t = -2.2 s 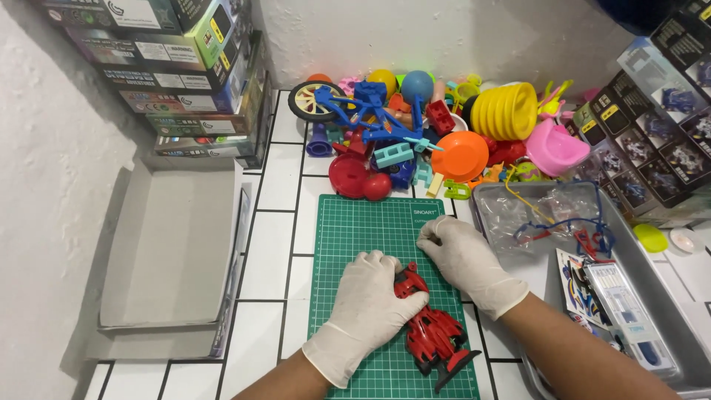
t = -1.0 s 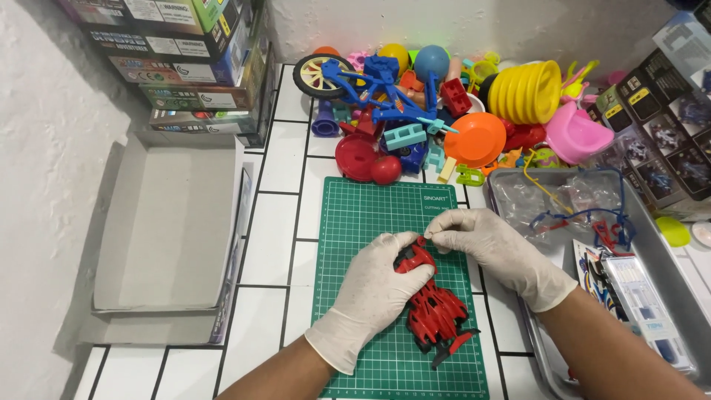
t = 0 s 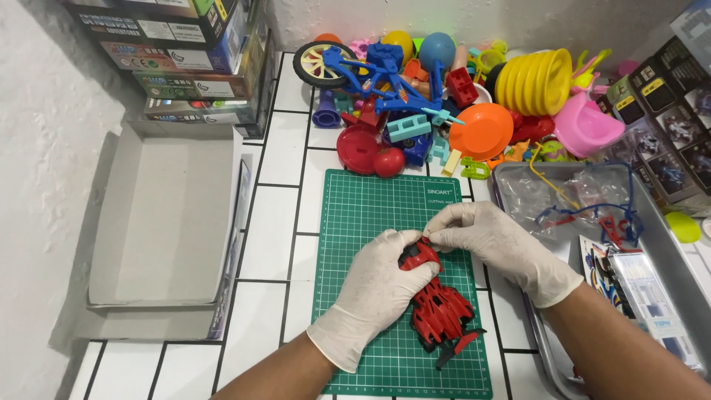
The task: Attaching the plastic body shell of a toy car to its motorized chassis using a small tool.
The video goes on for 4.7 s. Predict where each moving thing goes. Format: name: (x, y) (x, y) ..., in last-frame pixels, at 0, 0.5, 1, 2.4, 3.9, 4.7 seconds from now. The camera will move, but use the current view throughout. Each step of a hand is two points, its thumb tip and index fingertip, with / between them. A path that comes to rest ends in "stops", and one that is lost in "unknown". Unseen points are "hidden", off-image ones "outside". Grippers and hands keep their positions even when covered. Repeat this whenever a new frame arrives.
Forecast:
left hand: (439, 265)/(436, 251) (439, 265)/(437, 250) (437, 265)/(435, 252) (439, 266)/(421, 239) stops
right hand: (430, 237)/(425, 239) (428, 236)/(420, 236) (427, 239)/(420, 236) (426, 240)/(420, 238) (431, 241)/(430, 242) (432, 240)/(440, 248)

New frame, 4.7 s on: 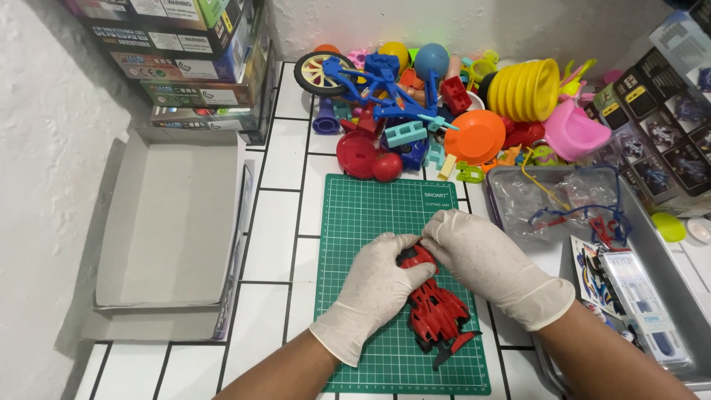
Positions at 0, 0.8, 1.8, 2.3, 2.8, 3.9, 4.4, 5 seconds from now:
red toy race car: (433, 304) (433, 305) (428, 289) (432, 299) (434, 309) stops
blue-handled screwdriver: hidden hidden (575, 326) (577, 320) (478, 272) (471, 264) (460, 249) (462, 249)
left hand: (438, 268)/(421, 243) (435, 267)/(425, 239) (426, 263)/(421, 234) (429, 270)/(436, 236) (420, 278)/(432, 236) (426, 279)/(443, 245) (426, 278)/(443, 245) (431, 284)/(443, 249)
right hand: (430, 241)/(437, 249) (434, 230)/(435, 243) (574, 302)/(600, 321) (571, 328)/(578, 323) (479, 283)/(464, 255) (469, 273)/(455, 250) (456, 258)/(472, 254) (452, 255)/(455, 245)

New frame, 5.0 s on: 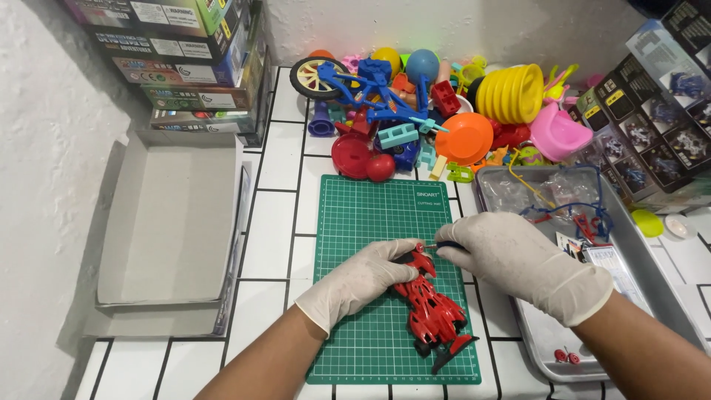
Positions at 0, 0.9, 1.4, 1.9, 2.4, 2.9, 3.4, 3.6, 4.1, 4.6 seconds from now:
blue-handled screwdriver: (452, 246) (449, 242) (453, 244) (450, 243) (529, 253) (540, 293) (538, 292) (537, 292) (537, 292) (540, 306)
left hand: (423, 279)/(434, 246) (423, 282)/(433, 247) (424, 283)/(434, 248) (424, 285)/(434, 248) (420, 274)/(433, 244) (420, 263)/(432, 236) (420, 266)/(437, 237) (422, 262)/(420, 212) (421, 265)/(415, 223) (417, 238)/(410, 200)
right hand: (442, 252)/(445, 242) (438, 245)/(442, 244) (449, 256)/(437, 226) (433, 248)/(438, 249) (526, 265)/(525, 257) (535, 295)/(536, 289) (533, 297)/(533, 288) (534, 296)/(532, 291) (537, 299)/(535, 281) (628, 319)/(648, 339)

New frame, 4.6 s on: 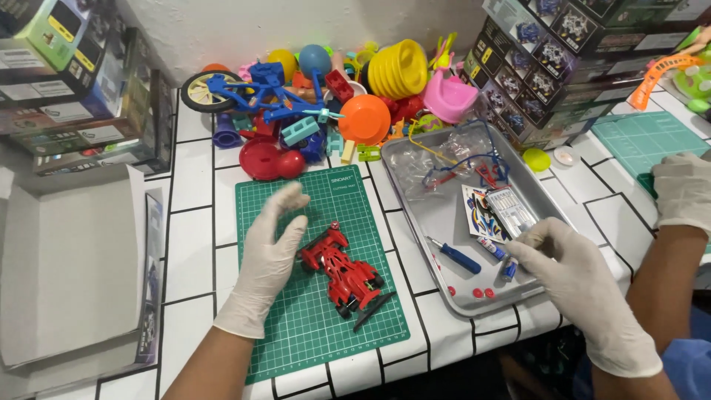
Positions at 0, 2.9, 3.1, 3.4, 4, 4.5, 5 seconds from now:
left hand: (305, 218)/(299, 186) (460, 371)/(448, 356) (457, 361)/(446, 369) (464, 365)/(443, 381) (324, 326)/(391, 271) outside/(366, 268) (404, 376)/(405, 288)
right hand: (510, 244)/(526, 258) (443, 307)/(408, 285) (428, 305)/(403, 281) (431, 299)/(399, 286) (451, 361)/(467, 284) (392, 378)/(395, 367) (409, 359)/(405, 377)

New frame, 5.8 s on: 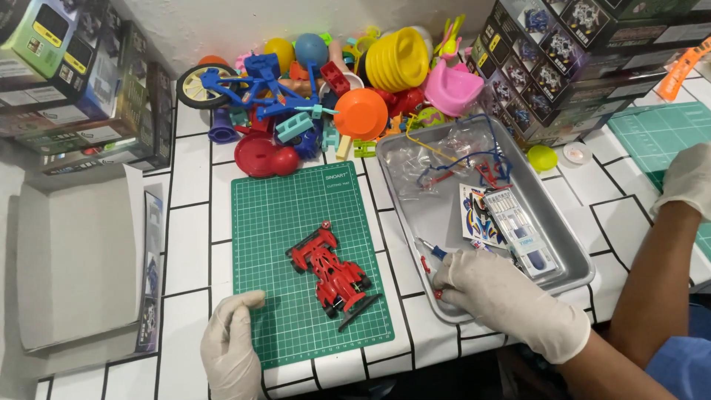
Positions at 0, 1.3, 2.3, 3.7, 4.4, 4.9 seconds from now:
red toy race car: (332, 276) (313, 249) (353, 339) (366, 381) (367, 394) (364, 387)
small red roller ring: (438, 293) (427, 287) (416, 296) (355, 311) (358, 323) (360, 312)
left hand: (243, 309)/(260, 294) (336, 250)/(269, 229) (370, 361)/(348, 306) outside/(391, 365) outside/(390, 370) outside/(385, 354)
right hand: (444, 293)/(453, 291) (433, 293)/(428, 282) (423, 299)/(417, 293) (366, 301)/(358, 305) (371, 319)/(359, 315) (379, 313)/(359, 294)

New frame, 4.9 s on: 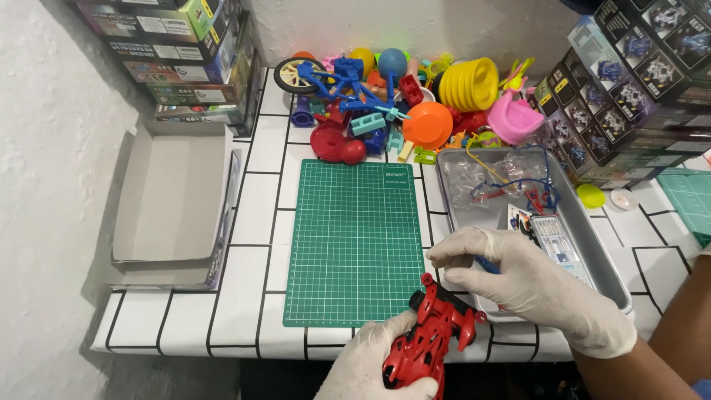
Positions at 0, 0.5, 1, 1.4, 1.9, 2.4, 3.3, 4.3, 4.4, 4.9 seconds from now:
red toy race car: (428, 338) (427, 336) (415, 347) (402, 325) (389, 274) (383, 268) stops
small red roller ring: (427, 279) (408, 283) (398, 292) (386, 270) (390, 221) stops
left hand: (434, 379)/(437, 325) (422, 349)/(403, 291) (415, 313)/(419, 297) (402, 290)/(408, 277) (398, 237)/(392, 242) (390, 238)/(393, 240) (392, 234)/(393, 229) (402, 243)/(396, 226) (403, 242)/(396, 226) (396, 239)/(388, 228)
right hand: (444, 282)/(426, 265) (427, 322)/(420, 310) (417, 328)/(413, 315) (476, 249)/(462, 242) (526, 298)/(517, 305) (504, 308)/(525, 300) (506, 298)/(527, 305) (405, 224)/(407, 227) (401, 221)/(400, 225) (397, 224)/(394, 229)

